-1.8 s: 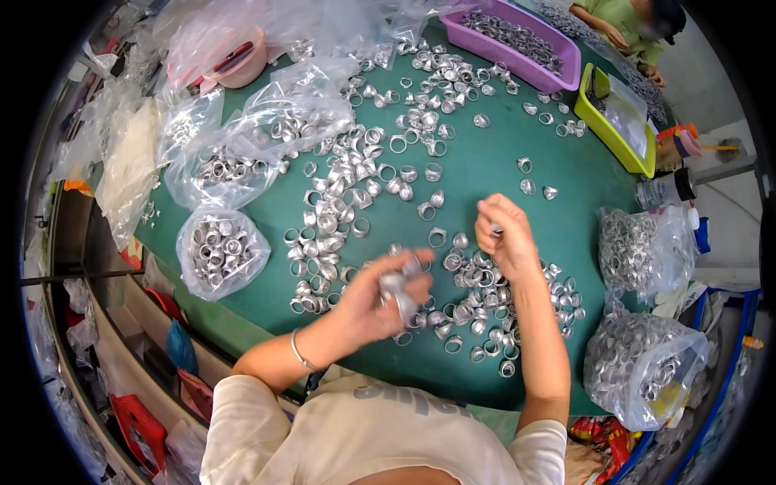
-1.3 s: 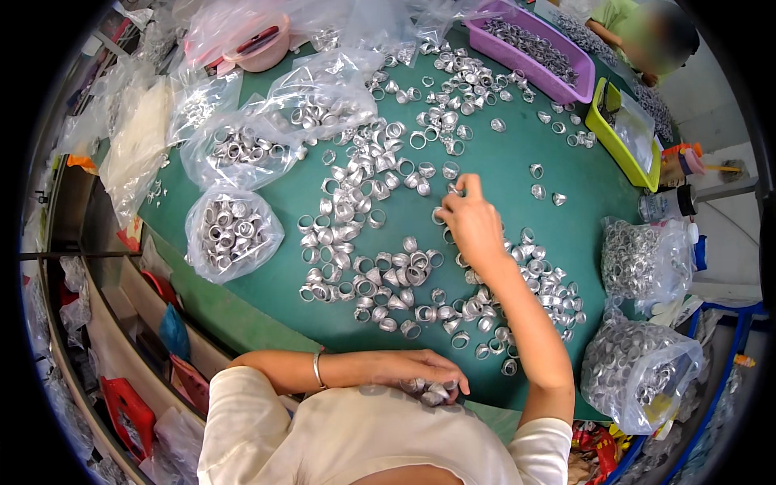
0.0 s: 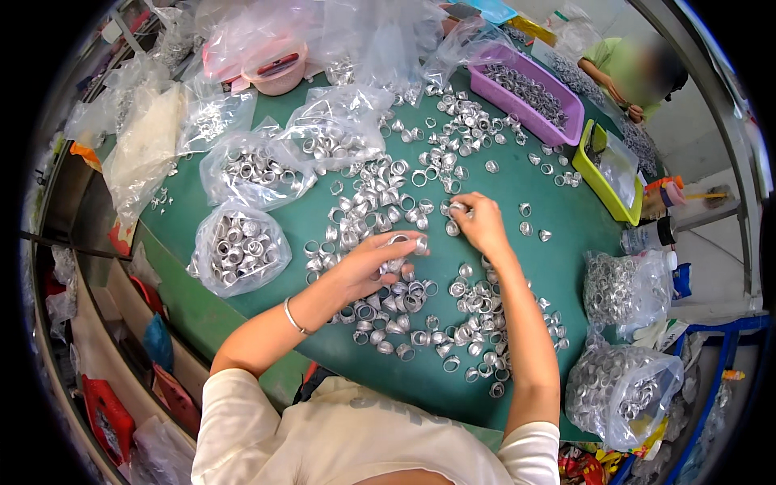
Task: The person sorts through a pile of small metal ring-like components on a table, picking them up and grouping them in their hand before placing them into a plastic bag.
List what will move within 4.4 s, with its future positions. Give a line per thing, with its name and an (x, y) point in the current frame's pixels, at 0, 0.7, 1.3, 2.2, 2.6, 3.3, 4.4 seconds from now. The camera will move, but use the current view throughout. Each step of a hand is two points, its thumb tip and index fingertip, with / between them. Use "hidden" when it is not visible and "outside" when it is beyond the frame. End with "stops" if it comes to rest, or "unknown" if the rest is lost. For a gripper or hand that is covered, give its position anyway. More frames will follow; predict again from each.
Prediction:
handful of silver rings: (398, 257) (385, 288) (388, 302) (410, 287) (442, 292) (488, 345) (639, 384)
left hand: (413, 245)/(422, 239) (371, 251)/(403, 257) (378, 271)/(409, 276) (382, 261)/(406, 257) (427, 265)/(440, 254) (488, 331)/(498, 318) (651, 363)/(653, 354)
right hand: (456, 212)/(456, 202) (431, 208)/(430, 196) (413, 202)/(412, 185) (424, 281)/(430, 270) (449, 305)/(449, 286) (495, 349)/(509, 327) (647, 390)/(656, 378)

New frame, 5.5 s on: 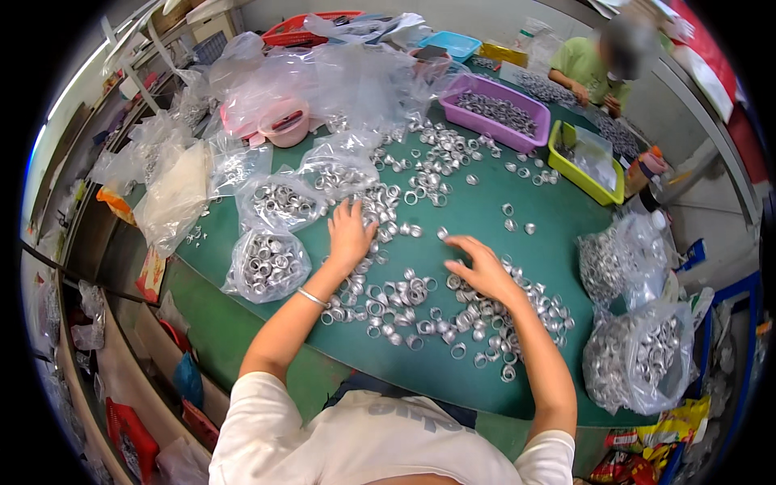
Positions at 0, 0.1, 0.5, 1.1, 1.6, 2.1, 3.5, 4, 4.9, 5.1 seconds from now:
handful of silver rings: hidden hidden hidden hidden hidden hidden (437, 305) (406, 321) (351, 250) (333, 273)
pile of silver rings: (373, 224) (375, 221) (383, 218) (385, 284) (362, 285) stops
left hand: (376, 227)/(361, 201) (382, 225)/(363, 200) (390, 241)/(384, 213) (407, 298)/(419, 280) (412, 228)/(414, 220) (425, 273)/(431, 264) (434, 305)/(447, 294) (412, 298)/(418, 309) (356, 240)/(366, 233) (333, 257)/(349, 253)
right hand: (448, 264)/(448, 241) (417, 229)/(418, 206) (393, 231)/(395, 201) (451, 296)/(444, 278) (425, 230)/(423, 212) (451, 256)/(449, 251) (465, 310)/(469, 289) (441, 288)/(442, 268) (411, 268)/(410, 263) (422, 260)/(420, 261)

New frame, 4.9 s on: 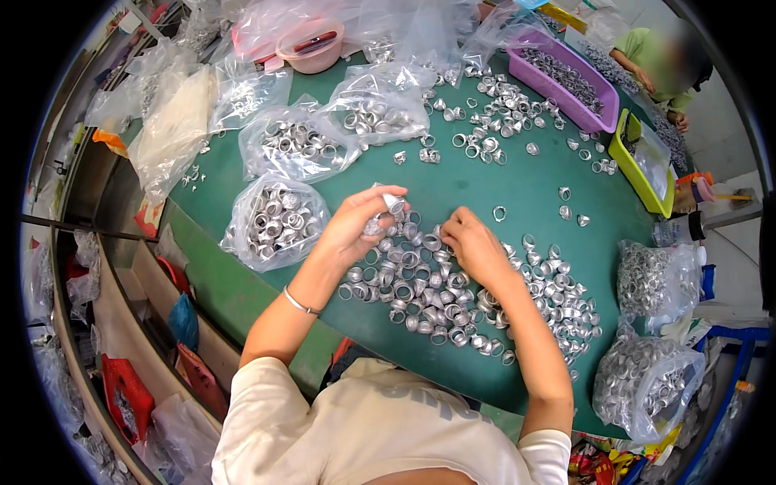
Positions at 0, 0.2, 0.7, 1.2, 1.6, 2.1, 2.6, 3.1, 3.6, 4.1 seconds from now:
handful of silver rings: (384, 213) (359, 241) (368, 243) (376, 244) (368, 265) (378, 271) (370, 244) (364, 219) (369, 252) (477, 312)
small bunch of silver rings: hidden (462, 237) (461, 237) (460, 238) (440, 231) (456, 258) (434, 209) (449, 210) (436, 231) hidden
left hand: (392, 203)/(405, 193) (361, 221)/(382, 218) (399, 241)/(410, 233) (384, 229)/(395, 233) (372, 247)/(390, 235) (385, 250)/(401, 249) (377, 195)/(367, 185) (369, 204)/(383, 194) (372, 228)/(389, 224) (485, 304)/(489, 290)
right hand: (450, 239)/(450, 234) (468, 237)/(466, 237) (445, 234)/(446, 230) (448, 224)/(440, 222) (434, 231)/(429, 226) (453, 247)/(445, 254) (421, 214)/(419, 202) (435, 207)/(436, 204) (429, 232)/(419, 214) (487, 316)/(492, 291)

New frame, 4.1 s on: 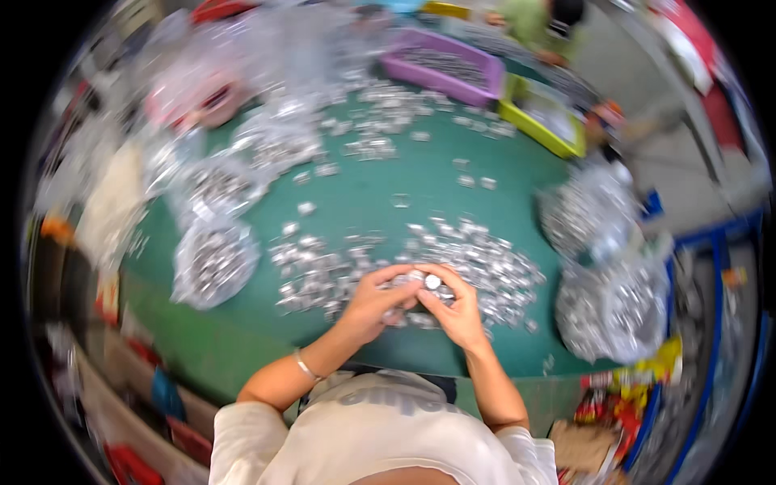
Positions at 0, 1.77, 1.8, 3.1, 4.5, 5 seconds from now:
large clear plastic bag of rings: (612, 306) (633, 323) (633, 322) (625, 310) (631, 310) (624, 314)
pile of silver rings: (485, 267) (485, 267) (485, 267) (488, 272) (495, 297) (492, 281)
left hand: (418, 280)/(422, 269) (635, 290)/(632, 287) (626, 294)/(630, 289) (478, 329)/(493, 312) (612, 314)/(623, 312) (500, 280)/(513, 265)
right hand: (425, 292)/(423, 268) (619, 356)/(622, 361) (617, 357)/(623, 361) (483, 329)/(502, 304) (591, 346)/(621, 329) (534, 333)/(545, 331)

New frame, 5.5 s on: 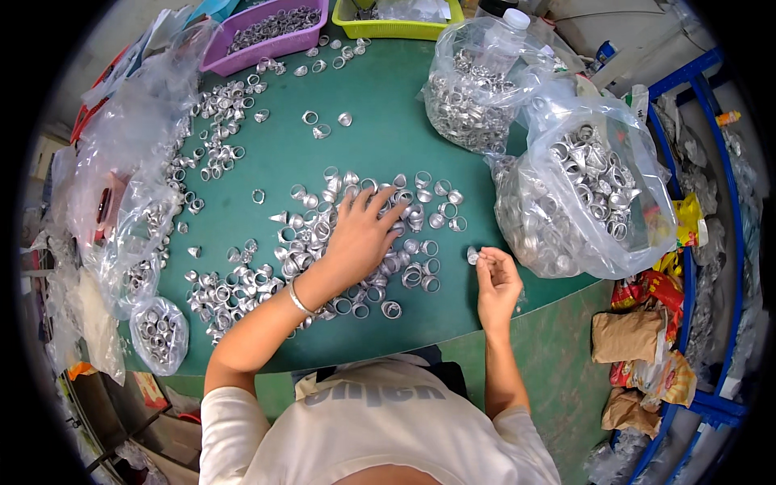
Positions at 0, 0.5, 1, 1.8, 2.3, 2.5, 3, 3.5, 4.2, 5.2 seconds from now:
small bunch of silver rings: hidden hidden hidden hidden (370, 207) (389, 217) (394, 214) (373, 193) (374, 206) (456, 190)
pile of silver rings: (364, 242) (360, 238) (348, 242) (349, 246) (340, 247) stops
left hand: (393, 233)/(405, 204) (377, 276)/(406, 249) (364, 316)/(375, 298) (342, 262)/(337, 250) (335, 276)/(343, 255) (338, 280)/(344, 259) (315, 258)/(320, 239) (309, 201)/(308, 184) (336, 202)/(334, 182) (326, 198)/(335, 200)
right hand: (477, 261)/(482, 249) (468, 264)/(470, 252) (394, 251)/(387, 220) (368, 247)/(358, 229) (370, 207)/(359, 200) (383, 220)/(374, 212) (389, 229)/(375, 206) (374, 195)/(367, 188) (374, 201)/(375, 193) (452, 164)/(438, 158)

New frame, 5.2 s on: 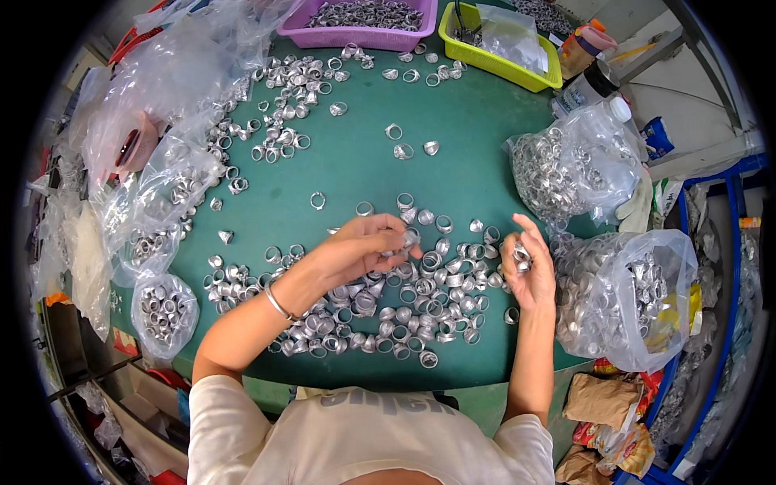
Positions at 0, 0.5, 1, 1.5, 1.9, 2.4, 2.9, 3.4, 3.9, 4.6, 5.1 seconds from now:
small bunch of silver rings: (521, 257) (504, 271) (473, 282) (440, 294) (456, 293) (405, 283) (437, 294) (467, 288) (415, 277) (451, 295) (438, 300)
left hand: (403, 232)/(412, 238) (357, 251)/(363, 250) (353, 296)/(348, 274) (366, 304)/(364, 283) (354, 295)/(354, 286) (353, 288)/(368, 275) (373, 284)/(368, 270) (365, 277)/(366, 267) (370, 287)/(367, 272) (381, 280)/(358, 275) (362, 274)/(360, 256)
right hand: (525, 232)/(513, 220) (479, 269)/(479, 264) (411, 276)/(413, 268) (446, 275)/(445, 299) (444, 284)/(451, 281) (403, 287)/(405, 280) (434, 298)/(432, 290) (471, 275)/(461, 251) (410, 277)/(411, 270) (447, 292)/(449, 269) (436, 276)/(427, 274)

